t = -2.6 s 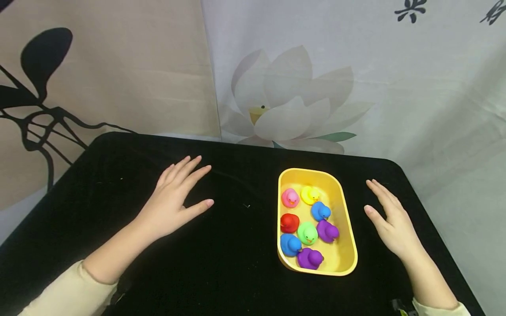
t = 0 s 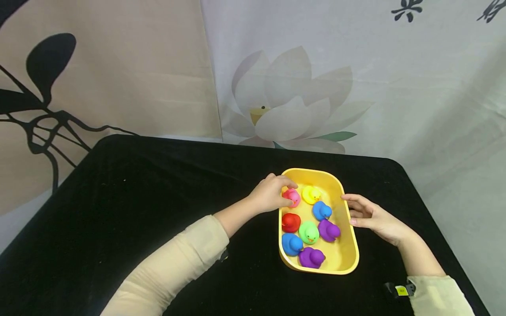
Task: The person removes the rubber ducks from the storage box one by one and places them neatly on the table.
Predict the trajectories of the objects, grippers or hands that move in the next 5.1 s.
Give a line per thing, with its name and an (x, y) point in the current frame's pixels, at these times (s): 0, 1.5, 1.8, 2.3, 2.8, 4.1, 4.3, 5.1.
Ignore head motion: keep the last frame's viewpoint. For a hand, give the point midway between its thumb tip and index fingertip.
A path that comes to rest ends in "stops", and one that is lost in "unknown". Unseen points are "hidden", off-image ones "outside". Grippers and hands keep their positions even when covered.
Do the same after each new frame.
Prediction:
pink rubber duck: (292, 198) (292, 200) (294, 197) (293, 194) (293, 187) (265, 185) (262, 185) (255, 190)
left hand: (291, 195) (292, 197) (293, 193) (291, 189) (292, 184) (263, 182) (260, 182) (253, 187)

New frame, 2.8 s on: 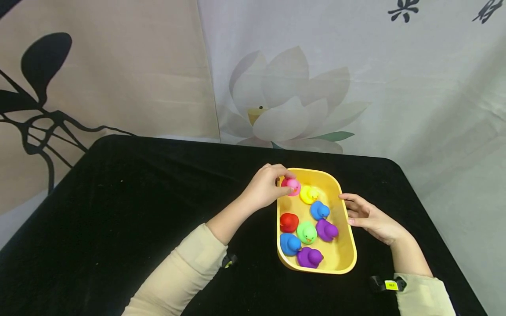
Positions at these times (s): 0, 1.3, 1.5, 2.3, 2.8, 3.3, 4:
pink rubber duck: (291, 187) (263, 185) (260, 185) (253, 190) stops
left hand: (290, 184) (261, 182) (258, 182) (251, 187) (250, 189) (250, 188) (267, 188)

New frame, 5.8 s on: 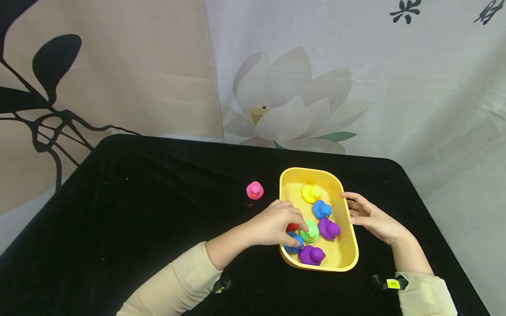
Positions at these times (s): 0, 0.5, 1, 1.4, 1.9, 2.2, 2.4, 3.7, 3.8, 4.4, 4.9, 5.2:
blue rubber duck: (293, 243) (293, 243) (294, 242) (295, 242) (296, 240) (298, 237) (299, 236) (277, 204) (274, 200) (257, 188) (246, 185) (242, 185)
left hand: (299, 240) (297, 241) (297, 241) (297, 240) (298, 238) (299, 237) (300, 236) (279, 204) (274, 199) (254, 187) (244, 182) (240, 182)

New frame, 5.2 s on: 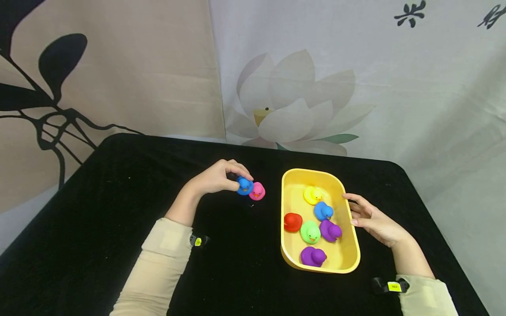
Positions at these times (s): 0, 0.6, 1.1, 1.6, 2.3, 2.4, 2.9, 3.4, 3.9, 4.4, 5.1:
left hand: (243, 183) (238, 184) (238, 186) (237, 186) (240, 182) (242, 182) (264, 190) (285, 203) (304, 226) (318, 244) (320, 255)

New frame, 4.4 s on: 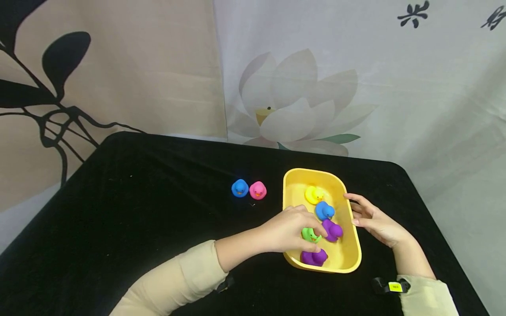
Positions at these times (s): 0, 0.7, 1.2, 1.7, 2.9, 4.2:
purple rubber duck: (315, 256) (315, 256) (316, 255) (317, 254) (316, 238) (276, 199)
left hand: (319, 243) (322, 255) (321, 257) (321, 257) (320, 241) (276, 199)

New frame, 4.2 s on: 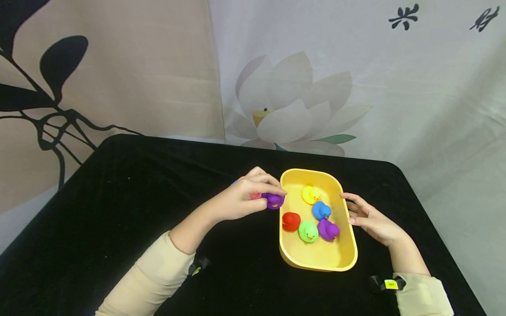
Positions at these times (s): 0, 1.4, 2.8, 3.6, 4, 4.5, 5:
purple rubber duck: (273, 199) (225, 181) (219, 187) stops
left hand: (272, 198) (224, 177) (217, 183) (216, 184) (218, 181) (230, 182) (249, 191)

